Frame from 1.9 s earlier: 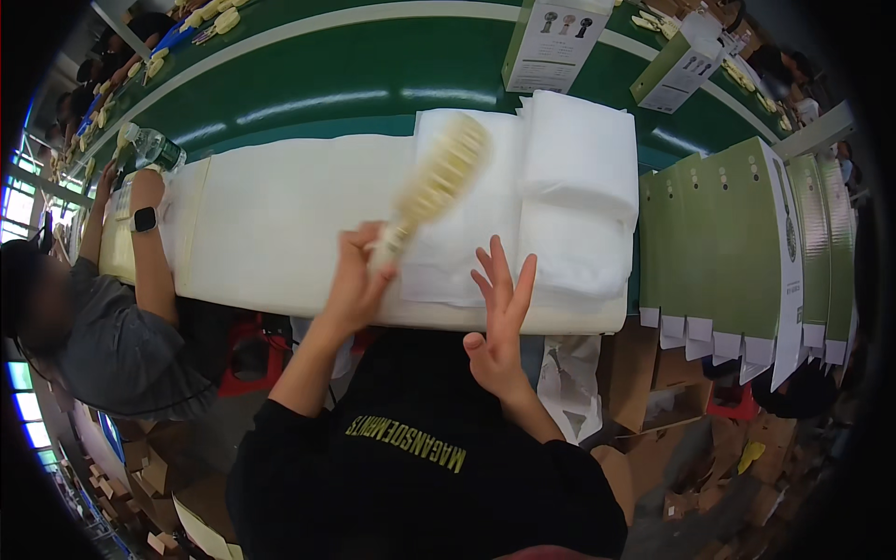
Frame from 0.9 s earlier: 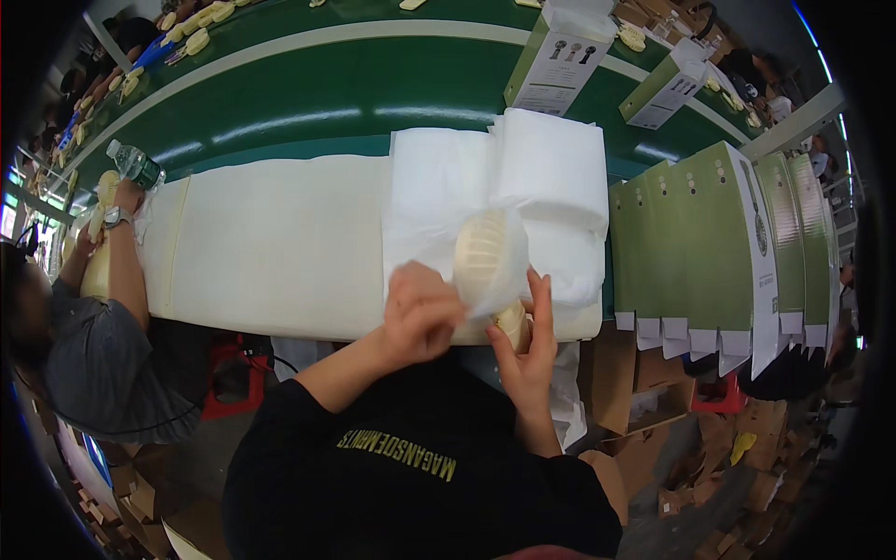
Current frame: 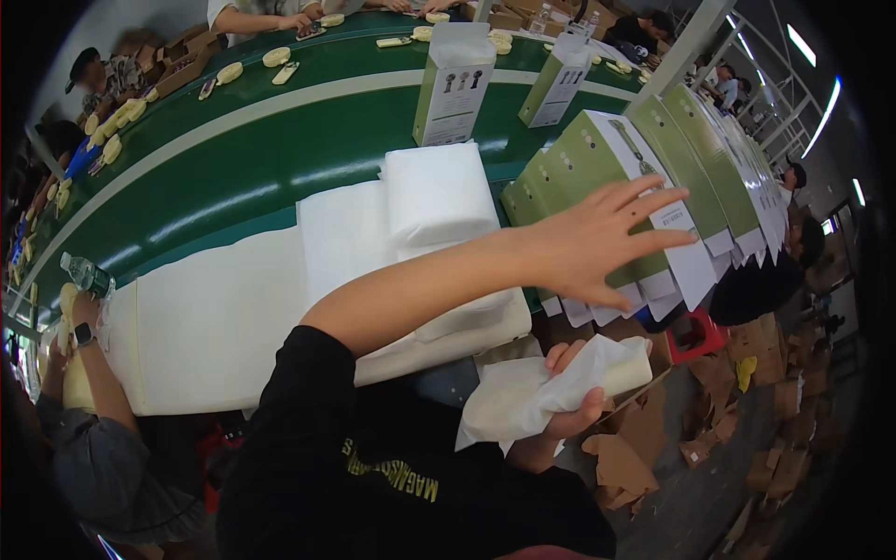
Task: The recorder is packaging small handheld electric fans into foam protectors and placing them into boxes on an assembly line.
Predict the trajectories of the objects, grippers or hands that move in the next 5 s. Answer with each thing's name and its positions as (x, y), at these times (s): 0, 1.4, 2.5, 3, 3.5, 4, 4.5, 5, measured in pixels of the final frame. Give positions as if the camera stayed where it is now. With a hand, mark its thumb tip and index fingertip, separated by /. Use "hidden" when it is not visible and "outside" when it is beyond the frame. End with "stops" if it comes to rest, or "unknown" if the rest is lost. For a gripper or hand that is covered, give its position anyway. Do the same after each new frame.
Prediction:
white foam sleeve: (543, 396) (374, 55) hidden hidden hidden hidden hidden hidden
cream handheld fan: hidden hidden hidden hidden hidden (136, 292) (131, 296) (421, 298)
white foam sleeve: (344, 245) (344, 245) (344, 245) (367, 264) (369, 269) (365, 267) (353, 263) (353, 263)
left hand: (633, 293)/(680, 249) (352, 124)/(326, 100) (373, 311)/(361, 301) (354, 297)/(356, 296) (368, 303)/(368, 291) (353, 294)/(360, 284) (138, 331)/(118, 328) (380, 355)/(378, 327)
right hand: (596, 389)/(631, 341) (493, 278)/(501, 252) (511, 281)/(511, 257) unknown

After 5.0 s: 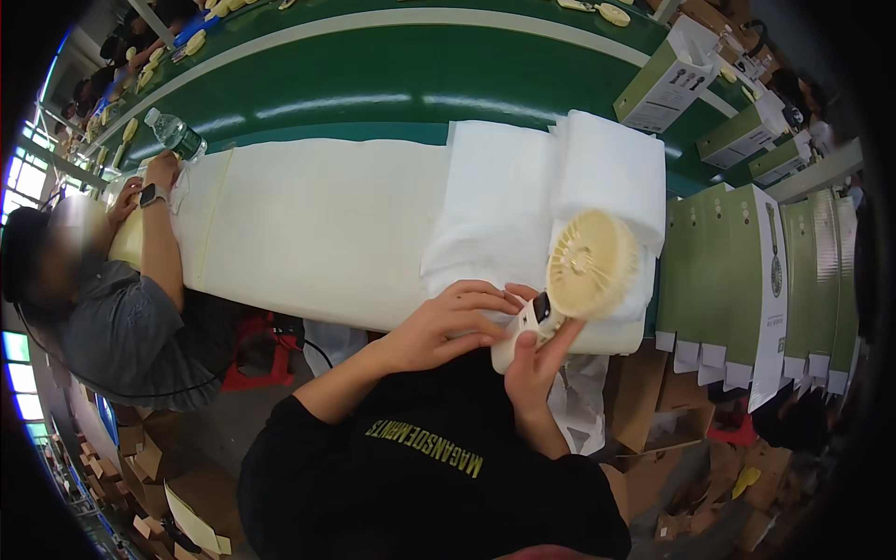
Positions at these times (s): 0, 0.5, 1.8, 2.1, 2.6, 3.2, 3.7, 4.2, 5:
cream handheld fan: (566, 291) (583, 336) (605, 259) (651, 258) (672, 394) (777, 97) hidden hidden hidden
white foam sleeve: (493, 210) (499, 222) (593, 231) (634, 264) (674, 391) (731, 77) hidden hidden hidden
green and white product box: (757, 290) (757, 290) (757, 290) (757, 290) (763, 296) (731, 85) (649, 77) (776, 135) (776, 135)
left hand: (481, 321)/(489, 290) (485, 289)/(486, 280) (534, 324)/(527, 248) (542, 302)/(548, 278) (727, 325)/(768, 337) (694, 122)/(702, 62) (634, 77)/(615, 33) (695, 244)/(707, 188) (674, 311)/(693, 291)
right hand: (551, 323)/(587, 279) (593, 364)/(561, 323) (584, 318)/(620, 294) (564, 344)/(600, 343) (678, 395)/(725, 410) (767, 223)/(811, 200) (667, 287)/(682, 257) (644, 264)/(657, 220) (656, 264)/(658, 218)

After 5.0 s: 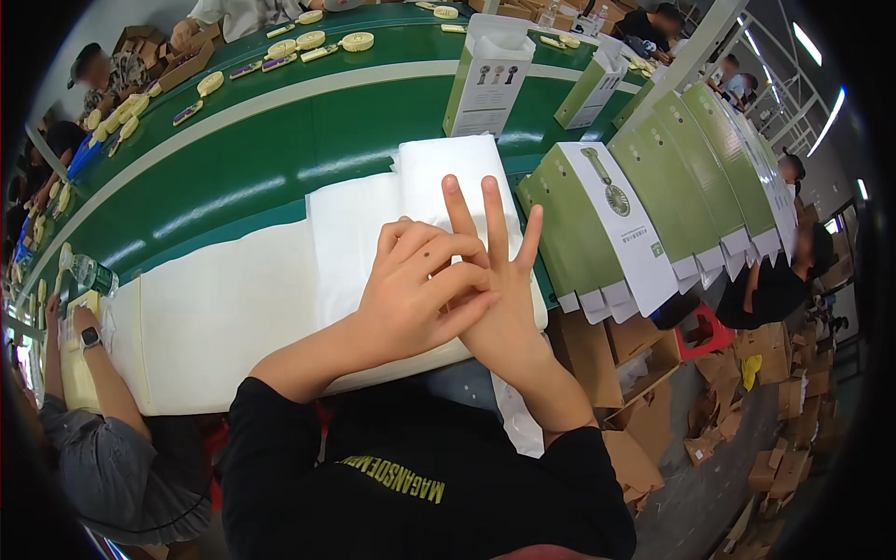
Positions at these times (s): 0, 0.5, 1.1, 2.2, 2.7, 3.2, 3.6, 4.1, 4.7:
left hand: (478, 303)/(481, 279) (478, 283)/(474, 256) (481, 288)/(467, 261) (488, 309)/(484, 282) (493, 327)/(497, 316) (479, 274)/(477, 216) (482, 285)/(500, 235) (487, 288)/(507, 239) (488, 279)/(506, 235)
right hand: (440, 267)/(418, 227) (440, 253)/(423, 205) (422, 259)/(407, 204) (433, 273)/(416, 215) (446, 275)/(445, 213) (462, 281)/(449, 239) (469, 274)/(454, 237) (465, 276)/(448, 245) (460, 272)/(449, 236)

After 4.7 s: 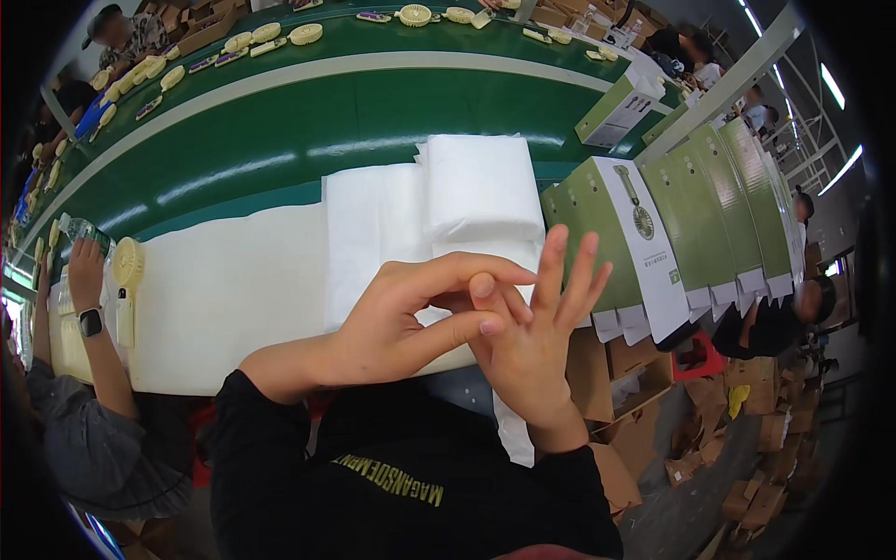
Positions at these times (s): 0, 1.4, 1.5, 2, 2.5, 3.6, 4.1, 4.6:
cream handheld fan: (127, 286) (491, 328) (487, 339) (433, 364) (472, 299) (635, 427) (570, 49) hidden
white foam sleeve: (372, 235) (368, 256) (367, 255) (367, 254) (443, 279) (634, 420) (588, 52) (480, 28)
green and white product box: (640, 246) (640, 246) (640, 246) (640, 246) (640, 246) (636, 240) (568, 67) (468, 68)
left hand: (495, 332)/(524, 281) (378, 317)/(378, 309) (380, 316)/(378, 307) (397, 322)/(396, 320) (450, 372)/(447, 355) (608, 280)/(653, 269) (530, 88)/(532, 21) (453, 60)/(438, 33)
right hand: (462, 300)/(455, 264) (531, 338)/(494, 308) (529, 338)/(485, 320) (453, 387)/(424, 346) (456, 336)/(488, 283) (715, 408)/(702, 388) (613, 209)/(703, 159) (486, 291)/(497, 261)

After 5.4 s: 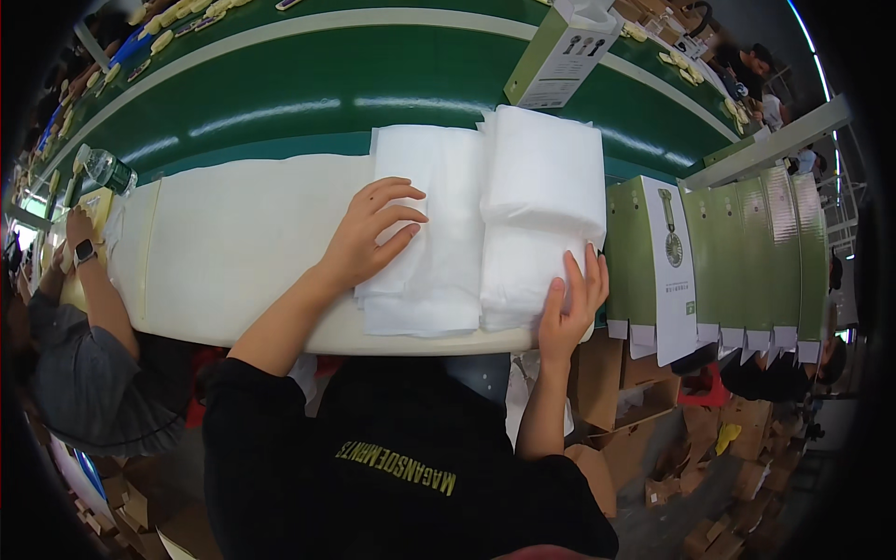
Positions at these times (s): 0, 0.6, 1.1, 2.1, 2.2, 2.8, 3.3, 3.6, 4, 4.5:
cream handheld fan: hidden hidden hidden hidden hidden (153, 198) (144, 210) (173, 195) (244, 160) (283, 171)
left hand: (410, 232)/(418, 223) (439, 289)/(451, 246) (435, 282)/(438, 268) (433, 276)/(440, 262) (432, 278)/(440, 264) (416, 263)/(415, 251) (142, 240)/(121, 232) (160, 235)/(151, 222) (244, 191)/(219, 167) (261, 196)/(254, 155)
right hand: (557, 282)/(566, 256) (430, 279)/(422, 251) (416, 312)/(418, 295) (408, 318)/(413, 296) (408, 318)/(413, 296) (411, 307)/(412, 287) (424, 293)/(417, 275) (423, 288)/(416, 271) (424, 285)/(418, 269) (435, 274)/(435, 245)

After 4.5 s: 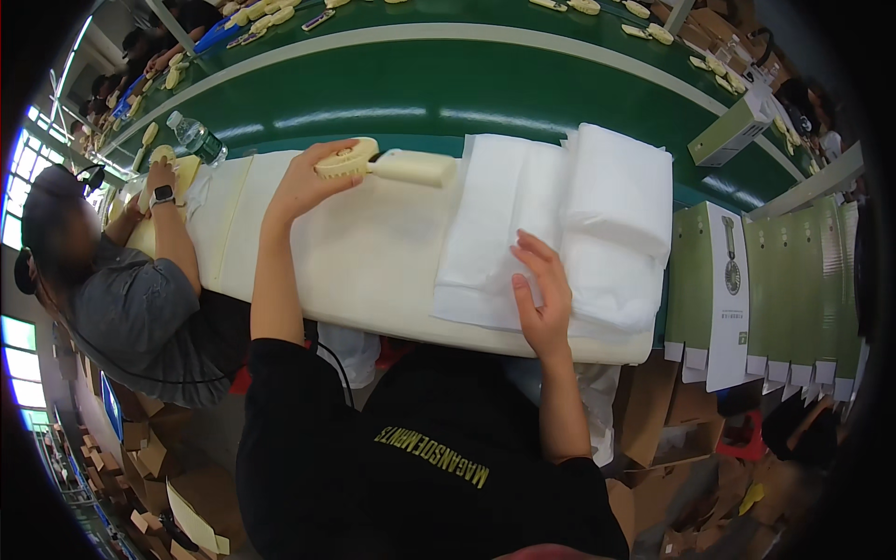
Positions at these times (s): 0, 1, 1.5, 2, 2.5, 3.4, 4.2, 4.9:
cream handheld fan: (378, 164) (486, 259) (486, 261) (491, 257) (528, 283) (556, 233) (556, 225) (355, 193)
left hand: (356, 182)/(352, 144) (448, 255)/(428, 237) (447, 261)/(435, 223) (442, 260)/(445, 199) (499, 276)/(544, 211) (535, 344)/(550, 280) (527, 315)/(523, 253) (344, 252)/(330, 245)
right hand: (513, 276)/(517, 249) (590, 298)/(538, 263) (583, 318)/(544, 274) (561, 320)/(544, 278) (566, 310)/(508, 298) (583, 247)/(536, 213) (572, 240)/(531, 210) (383, 261)/(383, 223)

